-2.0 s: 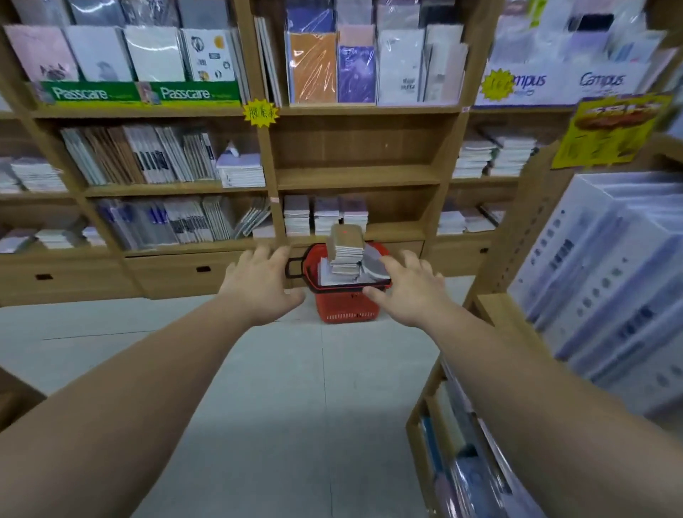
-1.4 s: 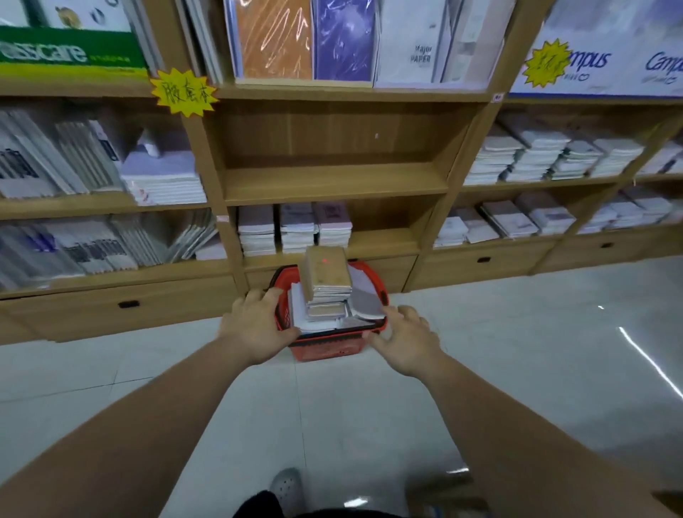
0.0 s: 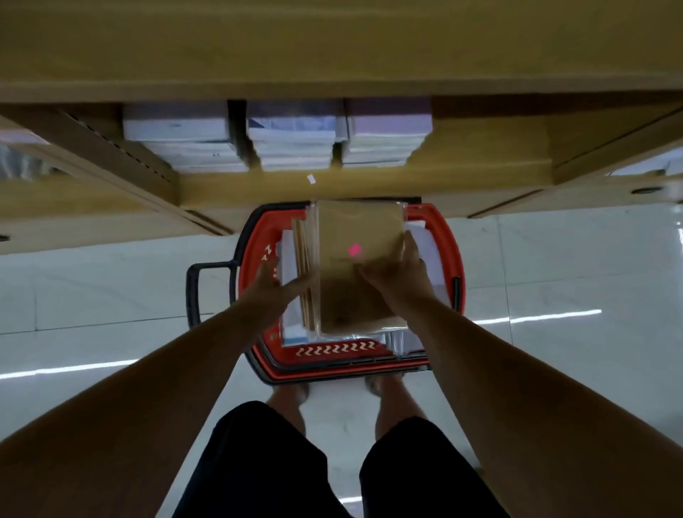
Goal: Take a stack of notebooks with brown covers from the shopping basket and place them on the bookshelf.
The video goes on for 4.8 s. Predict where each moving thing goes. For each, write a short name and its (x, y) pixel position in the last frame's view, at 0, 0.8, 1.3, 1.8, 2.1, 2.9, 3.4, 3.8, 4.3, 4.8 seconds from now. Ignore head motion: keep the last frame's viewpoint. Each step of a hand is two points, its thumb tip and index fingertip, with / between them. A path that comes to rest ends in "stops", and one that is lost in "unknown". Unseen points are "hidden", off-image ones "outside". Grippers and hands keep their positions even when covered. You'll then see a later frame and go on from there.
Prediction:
stack of brown notebooks: (355, 267) (354, 268) (354, 265) (337, 269) (324, 271) (309, 270) (303, 271) (295, 277) (300, 273) (305, 272)
left hand: (324, 269)/(289, 251) (332, 265)/(310, 247) (336, 269)/(297, 242) (313, 275)/(299, 240) (299, 277)/(288, 242) (284, 275)/(280, 252) (280, 276)/(280, 264) (269, 284)/(291, 278) (274, 281)/(294, 274) (283, 278)/(291, 271)
right hand: (348, 259)/(392, 230) (363, 268)/(398, 232) (366, 265)/(385, 233) (349, 271)/(365, 236) (344, 270)/(355, 239) (325, 269)/(336, 238) (321, 275)/(328, 255) (305, 278)/(320, 249) (312, 270)/(320, 248) (322, 269)/(326, 248)

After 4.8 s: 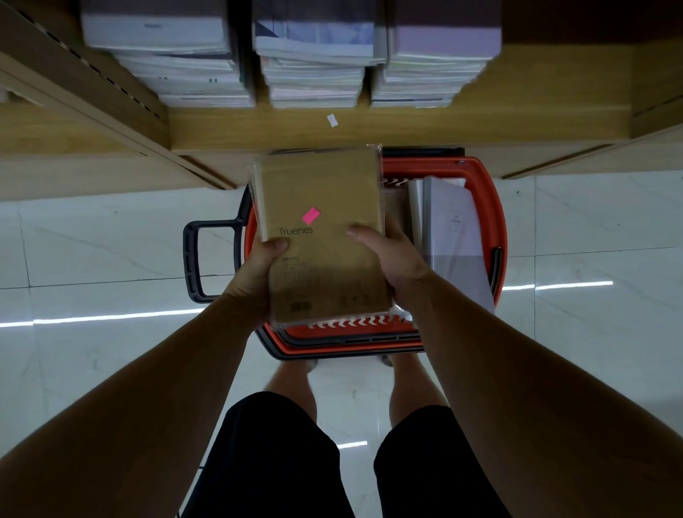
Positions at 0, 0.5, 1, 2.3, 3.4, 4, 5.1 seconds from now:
stack of brown notebooks: (323, 236) (349, 256) (483, 273) outside (543, 75) (556, 83) (532, 19)
left hand: (302, 243)/(308, 234) (314, 263)/(310, 238) (477, 314)/(418, 245) outside (581, 64)/(573, 83) (601, 131)/(515, 124) (543, 110)/(506, 97)
right hand: (348, 233)/(353, 208) (376, 258)/(372, 239) (607, 293)/(557, 247) outside (612, 61)/(579, 57) (612, 89)/(629, 42) (594, 32)/(568, 6)

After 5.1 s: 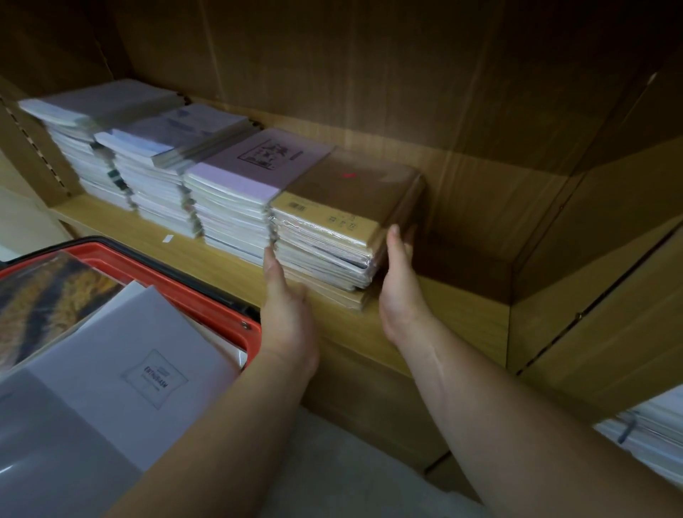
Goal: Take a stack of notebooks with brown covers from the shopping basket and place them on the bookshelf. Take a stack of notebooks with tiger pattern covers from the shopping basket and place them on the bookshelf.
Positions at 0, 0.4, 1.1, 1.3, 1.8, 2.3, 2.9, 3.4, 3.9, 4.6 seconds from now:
stack of brown notebooks: (346, 214) (347, 208) (339, 207) (339, 208) (332, 228) stops
stack of tiger pattern notebooks: (48, 308) (48, 308) (48, 308) (48, 308) (48, 308) (48, 308) (5, 338) (32, 337) (39, 341) (7, 353)
left hand: (278, 248)/(272, 241) (303, 223)/(284, 216) (313, 260)/(273, 226) (287, 245)/(260, 223) (292, 260)/(270, 225) (14, 254)/(12, 225) outside outside outside outside
right hand: (383, 224)/(395, 224) (384, 232)/(370, 238) (381, 220)/(387, 223) (380, 225)/(368, 227) (384, 233)/(393, 236) (80, 258)/(101, 235) (3, 289)/(59, 245) (33, 314)/(85, 255) (46, 313)/(86, 260) outside/(87, 280)

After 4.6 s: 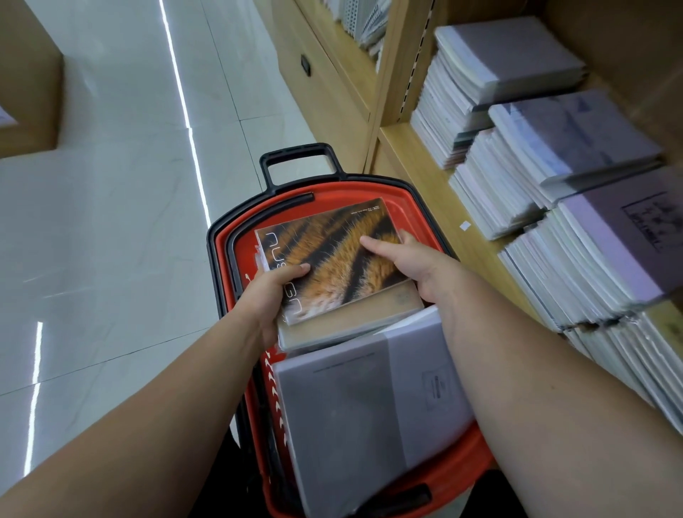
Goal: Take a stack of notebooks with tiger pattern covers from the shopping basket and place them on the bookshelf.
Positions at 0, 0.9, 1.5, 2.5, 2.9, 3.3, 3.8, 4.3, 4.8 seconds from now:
stack of tiger pattern notebooks: (333, 265) (340, 254) (329, 195) outside outside outside outside outside outside
left hand: (310, 273)/(312, 269) (304, 247)/(310, 246) (280, 179)/(290, 178) (651, 507)/outside outside outside outside/(618, 499) outside/(651, 486) outside/(657, 483)
right hand: (354, 242)/(392, 231) (362, 241)/(378, 235) (368, 177)/(374, 171) outside outside outside outside outside outside

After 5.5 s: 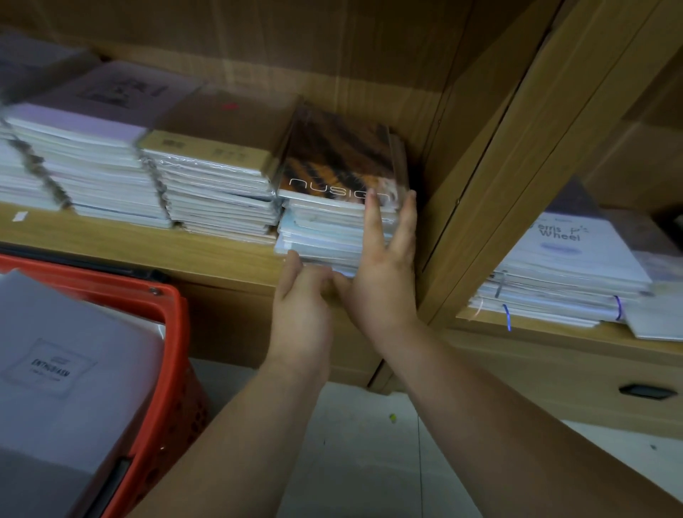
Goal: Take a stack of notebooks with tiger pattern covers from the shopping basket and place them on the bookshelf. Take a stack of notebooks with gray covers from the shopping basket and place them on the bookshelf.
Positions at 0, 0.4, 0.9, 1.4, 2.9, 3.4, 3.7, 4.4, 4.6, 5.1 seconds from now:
stack of tiger pattern notebooks: (339, 176) (342, 174) (339, 176) (335, 174) (336, 190) stops
stack of gray notebooks: (53, 411) (53, 411) (53, 411) (53, 411) (53, 411) (53, 411) (53, 411) (13, 446) (34, 453) (18, 442)
left hand: (330, 272)/(321, 260) (299, 255)/(293, 241) (282, 252)/(274, 237) (288, 243)/(279, 201) outside outside outside outside outside outside
right hand: (328, 268)/(369, 188) (346, 226)/(419, 181) (374, 199)/(413, 184) (373, 200)/(391, 185) outside/(43, 292) outside outside/(7, 356) outside/(93, 395) (7, 416)/(133, 394) outside/(138, 377)

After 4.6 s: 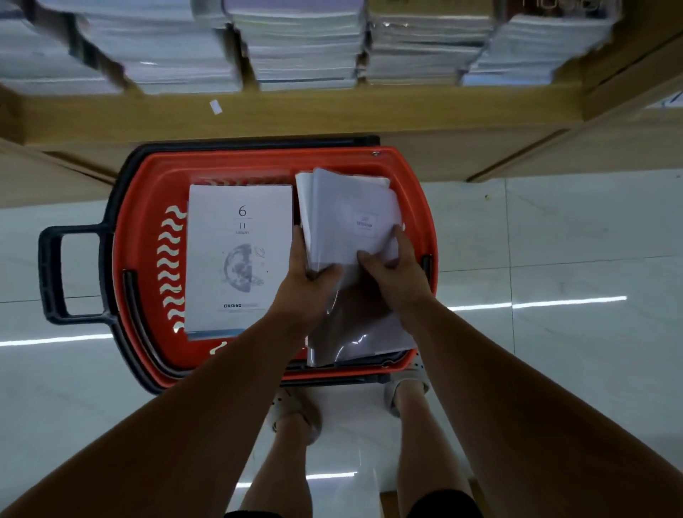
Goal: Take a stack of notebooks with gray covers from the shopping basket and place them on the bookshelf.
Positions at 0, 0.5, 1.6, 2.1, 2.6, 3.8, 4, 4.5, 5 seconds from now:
stack of gray notebooks: (356, 265) (349, 262) (291, 266) (293, 256) (308, 256) hidden hidden hidden hidden
left hand: (339, 267)/(308, 222) (335, 272)/(324, 225) (258, 281)/(255, 244) (250, 272)/(261, 258) (268, 274)/(271, 245) unknown
right hand: (360, 252)/(396, 226) (344, 249)/(393, 216) (298, 264)/(347, 208) (309, 249)/(329, 223) (331, 254)/(335, 245) unknown

